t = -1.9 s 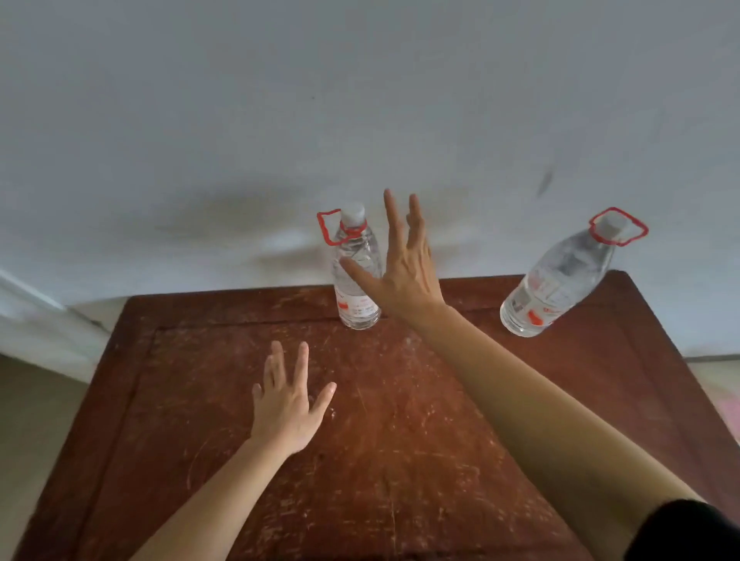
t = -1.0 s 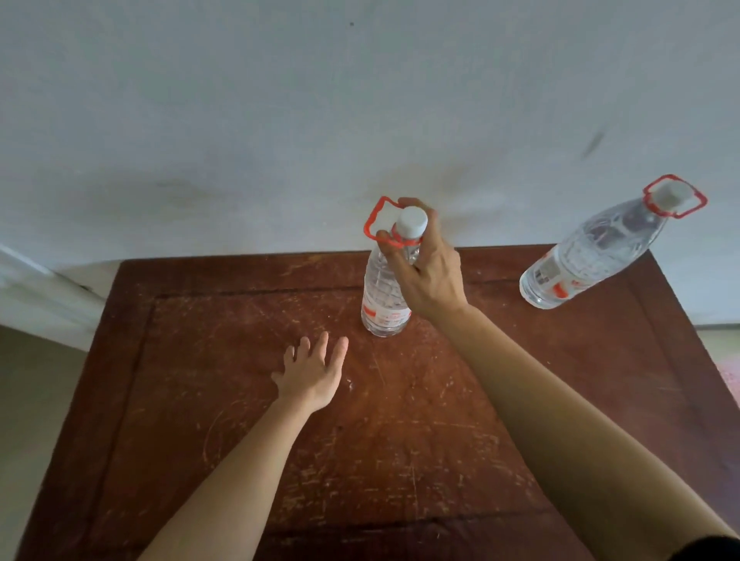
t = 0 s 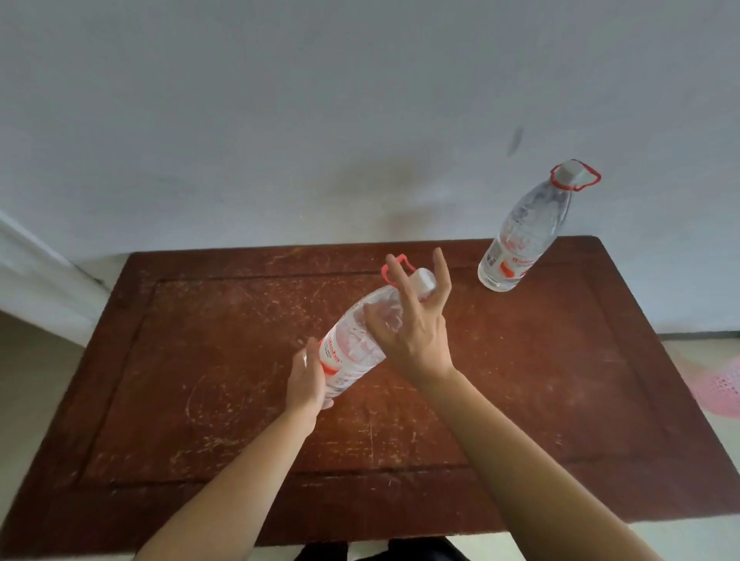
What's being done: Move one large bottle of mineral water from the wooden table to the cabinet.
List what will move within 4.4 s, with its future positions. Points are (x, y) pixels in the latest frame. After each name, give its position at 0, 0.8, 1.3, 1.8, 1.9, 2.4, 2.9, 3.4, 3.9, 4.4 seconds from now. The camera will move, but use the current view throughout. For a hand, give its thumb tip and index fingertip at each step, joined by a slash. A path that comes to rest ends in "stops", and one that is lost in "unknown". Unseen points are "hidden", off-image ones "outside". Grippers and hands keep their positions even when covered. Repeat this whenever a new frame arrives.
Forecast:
large clear water bottle with red handle: (365, 332) outside hidden hidden hidden hidden hidden hidden hidden hidden
left hand: (311, 338)/(316, 349) outside unknown
right hand: (364, 307)/(388, 258) outside unknown

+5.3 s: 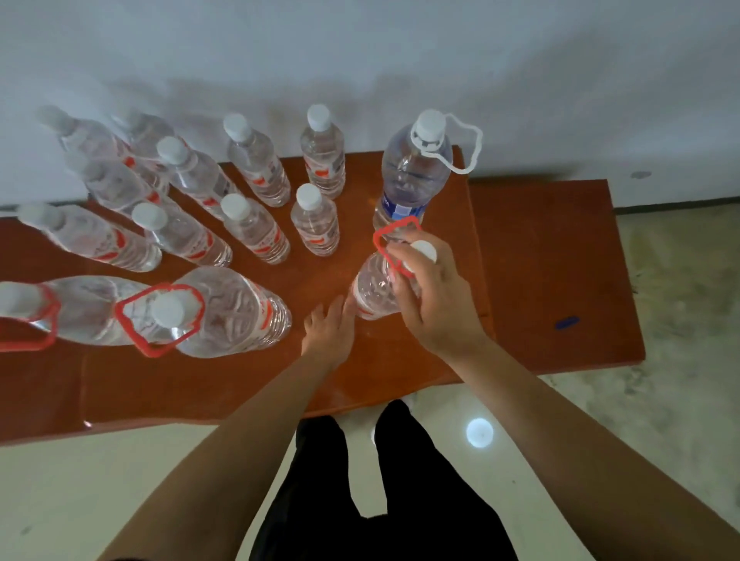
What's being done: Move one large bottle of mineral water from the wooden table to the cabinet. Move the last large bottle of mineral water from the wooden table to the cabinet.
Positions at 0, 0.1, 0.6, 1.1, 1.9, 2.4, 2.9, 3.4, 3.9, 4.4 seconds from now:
large clear water bottle with red handle: (387, 281) (362, 287) (365, 305) (395, 367) hidden hidden hidden hidden hidden hidden
left hand: (352, 298)/(343, 296) (340, 327)/(326, 325) (317, 343)/(295, 351) (88, 548)/(28, 525) unknown
right hand: (398, 268)/(394, 239) (357, 275)/(352, 247) (354, 283)/(354, 244) (217, 427)/(191, 336) unknown

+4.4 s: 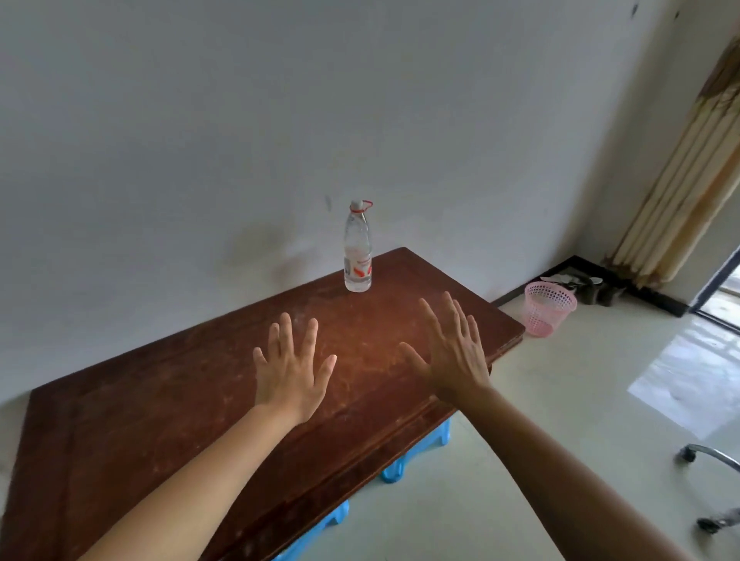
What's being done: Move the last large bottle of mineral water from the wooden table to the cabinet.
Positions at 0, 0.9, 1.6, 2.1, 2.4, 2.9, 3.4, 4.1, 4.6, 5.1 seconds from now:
large clear water bottle with red handle: (358, 250) (358, 250) (362, 252) (396, 274) (397, 277) (334, 277) (118, 405) hidden hidden hidden
left hand: (332, 351)/(307, 318) (350, 315)/(331, 310) (343, 311)/(329, 318) (370, 265)/(366, 285) (378, 257)/(370, 277) (325, 264)/(309, 284) (86, 448)/(48, 485) unknown
right hand: (403, 341)/(424, 299) (349, 223)/(363, 194) (362, 221)/(369, 202) (403, 228)/(430, 201) (401, 238)/(411, 223) (340, 243)/(349, 212) (108, 372)/(109, 293) unknown

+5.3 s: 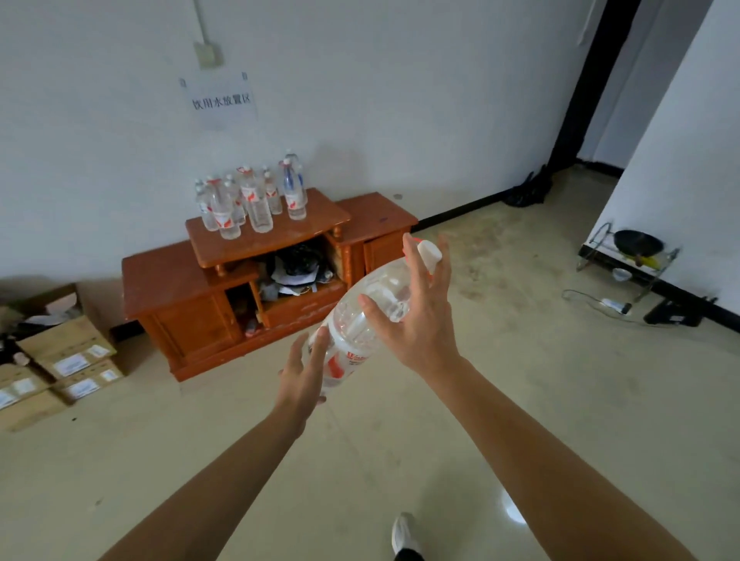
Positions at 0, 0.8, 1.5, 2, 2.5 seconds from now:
large clear water bottle with red handle: (368, 315) (299, 185) (324, 177) (335, 185) (315, 170)
left hand: (321, 329)/(313, 330) (276, 187)/(272, 206) (309, 178)/(303, 198) (321, 190)/(316, 204) (308, 213)/(303, 220)
right hand: (364, 295)/(408, 235) (294, 171)/(314, 145) (324, 162)/(338, 153) (334, 173)/(343, 164) (314, 170)/(318, 162)

